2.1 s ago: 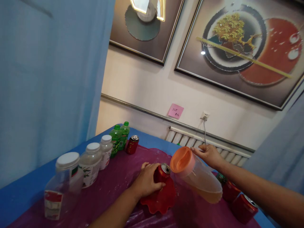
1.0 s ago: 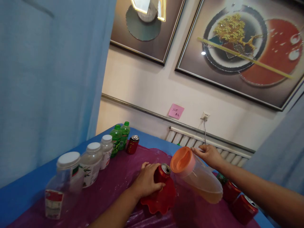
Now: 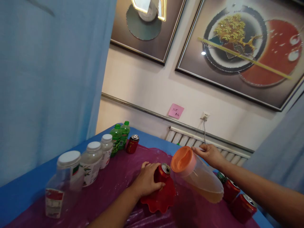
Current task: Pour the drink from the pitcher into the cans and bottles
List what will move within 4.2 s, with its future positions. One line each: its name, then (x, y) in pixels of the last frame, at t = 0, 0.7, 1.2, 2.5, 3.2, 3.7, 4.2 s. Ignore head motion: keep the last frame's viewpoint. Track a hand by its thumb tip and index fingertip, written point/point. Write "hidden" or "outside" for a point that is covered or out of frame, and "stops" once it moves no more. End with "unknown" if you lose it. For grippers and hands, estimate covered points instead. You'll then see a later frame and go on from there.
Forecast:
left hand: (163, 187)/(163, 168) (163, 188)/(163, 168) (163, 187)/(163, 168) (163, 188)/(163, 168) (163, 188)/(164, 169) (163, 187)/(163, 169) (163, 179)/(162, 161)
right hand: (192, 148)/(205, 154) (192, 148)/(205, 154) (192, 148)/(206, 155) (192, 150)/(205, 156) (192, 150)/(205, 156) (191, 152)/(203, 161) (210, 159)/(213, 171)

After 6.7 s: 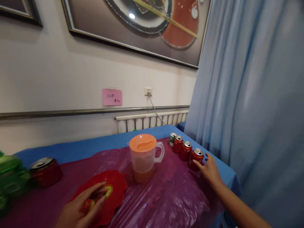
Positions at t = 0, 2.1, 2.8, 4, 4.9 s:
clear pitcher with orange lid: (143, 158) (143, 158) (143, 158) hidden (121, 176)
dark red can with black rim: (47, 172) (63, 169) (123, 201) (94, 191) (97, 196)
left hand: (104, 199)/(104, 186) (67, 165)/(58, 160) (116, 221)/(120, 177) (94, 200)/(90, 182) (98, 212)/(95, 188)

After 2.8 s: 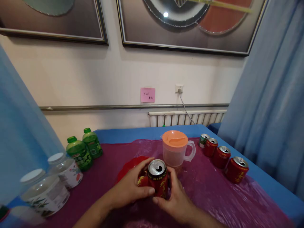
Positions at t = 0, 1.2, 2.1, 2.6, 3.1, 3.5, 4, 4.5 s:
clear pitcher with orange lid: (175, 151) hidden (165, 155) (165, 156) (165, 158) stops
dark red can with black rim: (158, 179) (131, 166) (130, 172) (131, 173) stops
left hand: (155, 192)/(156, 160) (136, 171)/(133, 157) (139, 180)/(137, 163) (140, 183)/(137, 164) stops

